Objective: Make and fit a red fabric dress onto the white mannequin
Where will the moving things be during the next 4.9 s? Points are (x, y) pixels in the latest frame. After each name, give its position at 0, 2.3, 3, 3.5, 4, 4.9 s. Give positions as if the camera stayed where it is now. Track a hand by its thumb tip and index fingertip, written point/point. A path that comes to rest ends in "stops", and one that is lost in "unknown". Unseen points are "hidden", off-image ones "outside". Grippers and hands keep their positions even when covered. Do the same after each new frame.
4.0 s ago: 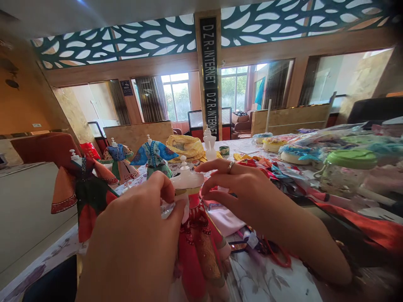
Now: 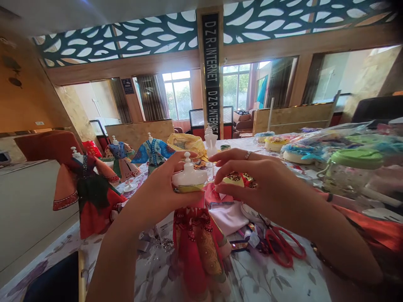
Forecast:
white mannequin with red dress: (192, 220) (183, 235) stops
strip of white tape: hidden (185, 206) (180, 205) (179, 200) (173, 206) (180, 213)
right hand: (219, 182)/(215, 188) (194, 219)/(178, 198) (187, 222)/(176, 201) (188, 225)/(178, 196) (194, 192)/(196, 195) (186, 196)/(180, 207)

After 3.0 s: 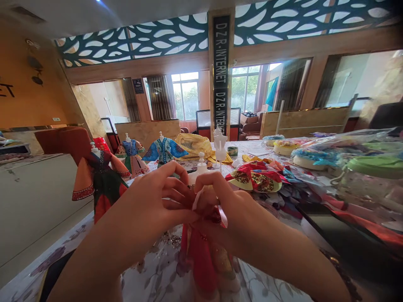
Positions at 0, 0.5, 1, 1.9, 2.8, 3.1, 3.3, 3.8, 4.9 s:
strip of white tape: (197, 200) (196, 196) (191, 201) (196, 209) (196, 209) (196, 208) (195, 208) hidden (197, 207)
left hand: (196, 216)/(191, 190) (197, 201)/(186, 189) (189, 200)/(178, 205) (197, 212)/(197, 194) (195, 215)/(196, 196) (195, 215)/(193, 191) (194, 214)/(190, 185) (189, 205)/(184, 181) (196, 206)/(186, 186)
right hand: (202, 218)/(193, 197) (204, 221)/(196, 192) (213, 189)/(215, 191) (203, 193)/(196, 203) (201, 195)/(198, 201) (201, 191)/(196, 196) (203, 194)/(197, 198) (196, 198)/(191, 202) (200, 192)/(192, 189)

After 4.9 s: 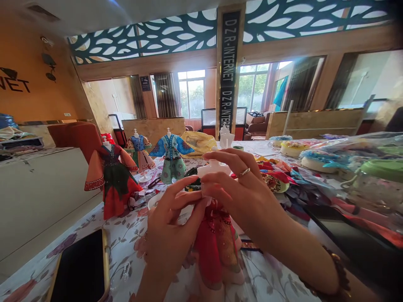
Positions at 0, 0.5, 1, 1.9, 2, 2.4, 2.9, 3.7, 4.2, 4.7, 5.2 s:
strip of white tape: (207, 200) (207, 198) (207, 196) (209, 194) (209, 194) (208, 194) (208, 195) (208, 195) (207, 195) (208, 191) (210, 199)
left hand: (206, 198)/(197, 178) (206, 200)/(195, 180) (205, 201)/(194, 180) (209, 205)/(196, 185) (208, 205)/(197, 185) (210, 205)/(198, 186) (210, 205)/(199, 186) (208, 207)/(201, 188) (206, 193)/(207, 199) (212, 196)/(214, 203) (210, 192)/(209, 190)
right hand: (210, 185)/(203, 181) (212, 184)/(207, 192) (212, 181)/(207, 185) (228, 220)/(217, 219) (230, 219)/(215, 216) (235, 217)/(210, 207) (238, 214)/(210, 210) (239, 217)/(211, 216) (233, 217)/(211, 213) (211, 206)/(215, 222) (221, 219)/(217, 218)

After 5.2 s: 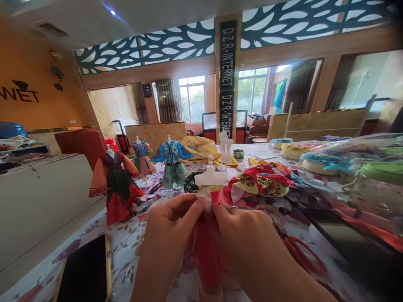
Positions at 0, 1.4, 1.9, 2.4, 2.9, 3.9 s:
strip of white tape: (207, 205) (210, 201) (211, 191) (212, 192) stops
left hand: (207, 199)/(206, 196) (210, 194)/(210, 204) (214, 192)/(215, 201) (215, 194)/(218, 201) (216, 192)/(218, 202) (211, 193)/(211, 203)
right hand: (218, 224)/(215, 224) (232, 217)/(212, 208) (224, 224)/(217, 216) (232, 220)/(217, 220) (222, 208)/(216, 218) (241, 215)/(227, 212)

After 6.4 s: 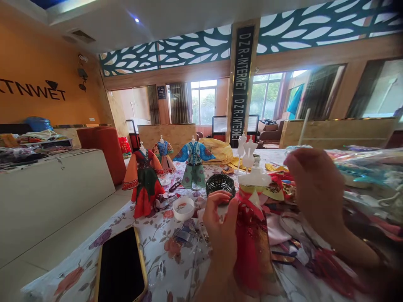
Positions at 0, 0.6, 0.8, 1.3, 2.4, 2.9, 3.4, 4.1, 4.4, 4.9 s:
white mannequin with red dress: (252, 222) (253, 228) (253, 229) (256, 227) (262, 226) (260, 224) (262, 224) (261, 225) (260, 225) (258, 223)
left hand: (231, 198)/(231, 200) (249, 202)/(228, 189) (252, 206)/(230, 189) (257, 205)/(233, 190) (259, 204)/(239, 185) (265, 202)/(241, 184) (264, 200)/(242, 182) (260, 197)/(242, 181) (259, 197)/(243, 183) (265, 196)/(242, 182)

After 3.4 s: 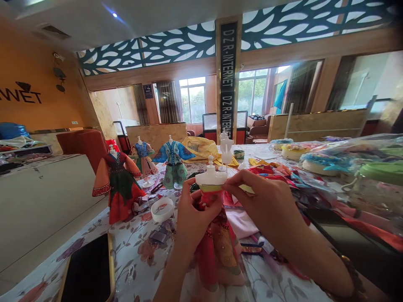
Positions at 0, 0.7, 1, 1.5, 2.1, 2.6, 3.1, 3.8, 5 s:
white mannequin with red dress: (216, 223) (216, 224) (215, 224) (213, 223) (213, 224) (213, 225) (213, 223) (215, 221) (209, 218)
left hand: (223, 198)/(205, 182) (221, 196)/(205, 181) (219, 195)/(205, 183) (223, 194)/(205, 182) (208, 193)/(200, 185) (206, 194)/(200, 187) (206, 194)/(199, 195) (207, 194)/(201, 197) (208, 190)/(199, 193)
right hand: (231, 181)/(230, 190) (226, 180)/(223, 171) (225, 178)/(220, 171) (226, 177)/(219, 174) (223, 196)/(216, 198) (220, 197)/(215, 202) (222, 196)/(215, 198) (227, 194)/(220, 196) (239, 182)/(235, 192)

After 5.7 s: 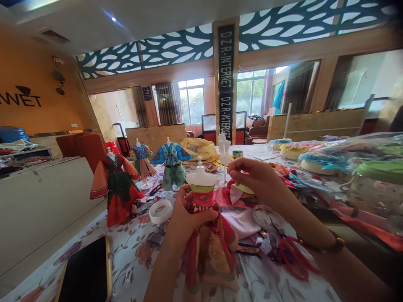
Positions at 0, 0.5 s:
right hand: (228, 172)/(229, 176) (214, 176)/(209, 182)

